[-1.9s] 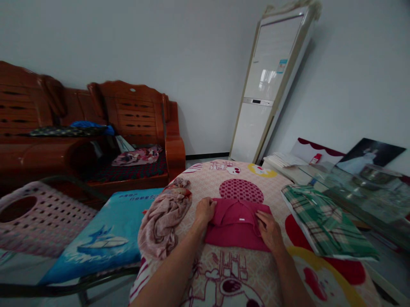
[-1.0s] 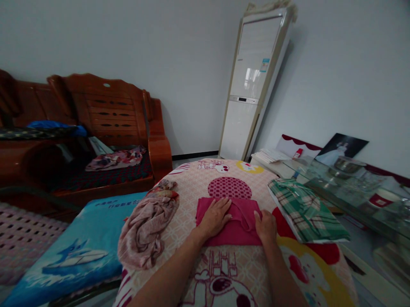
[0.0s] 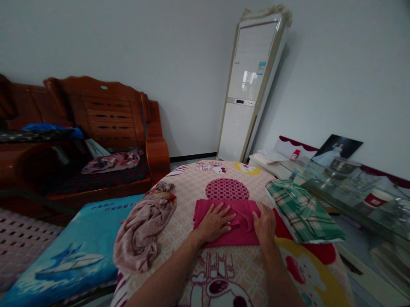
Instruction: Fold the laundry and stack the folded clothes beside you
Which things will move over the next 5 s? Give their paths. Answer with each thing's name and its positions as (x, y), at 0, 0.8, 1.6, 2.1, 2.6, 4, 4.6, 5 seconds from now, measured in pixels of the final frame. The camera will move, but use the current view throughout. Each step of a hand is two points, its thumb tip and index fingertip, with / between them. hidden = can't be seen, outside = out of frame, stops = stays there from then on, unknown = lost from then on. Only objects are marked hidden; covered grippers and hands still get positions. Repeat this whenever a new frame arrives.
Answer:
right hand: (255, 211)/(255, 204) (247, 221)/(240, 220) stops

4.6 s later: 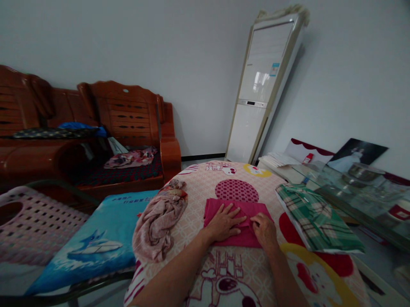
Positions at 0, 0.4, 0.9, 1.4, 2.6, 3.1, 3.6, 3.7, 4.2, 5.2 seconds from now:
magenta shirt: (237, 223) (236, 223) (237, 223) (234, 224) (234, 223) (235, 223) (287, 201) (304, 198) (315, 215) (317, 218)
right hand: (256, 222)/(250, 221) (256, 222)/(249, 221) (256, 222)/(249, 221) (265, 215)/(267, 215) (262, 215)/(263, 212) (268, 214)/(269, 203) (323, 213)/(322, 208) (339, 217)/(341, 212) (347, 225)/(346, 224) (251, 219)/(247, 217)

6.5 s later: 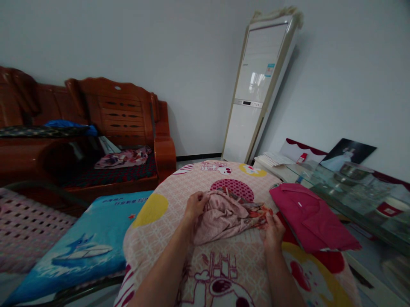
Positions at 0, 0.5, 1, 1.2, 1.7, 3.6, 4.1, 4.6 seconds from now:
pale pink floral garment: (227, 217) (223, 213) (223, 212) (227, 213) (224, 206) (214, 207) (210, 212) (201, 227)
left hand: (209, 197)/(207, 203) (184, 188)/(182, 186) (182, 191)/(181, 184) (194, 191)/(197, 187) (199, 190)/(197, 196) unknown

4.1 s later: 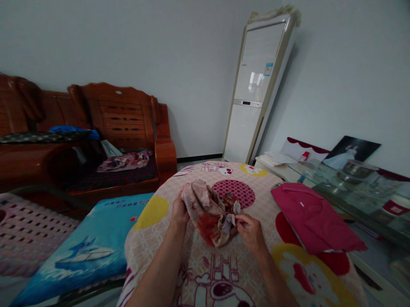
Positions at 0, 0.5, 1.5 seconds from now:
pale pink floral garment: (210, 213) (202, 229) (209, 237)
right hand: (239, 224)/(233, 219) (243, 216)/(241, 214) (243, 231)/(241, 233)

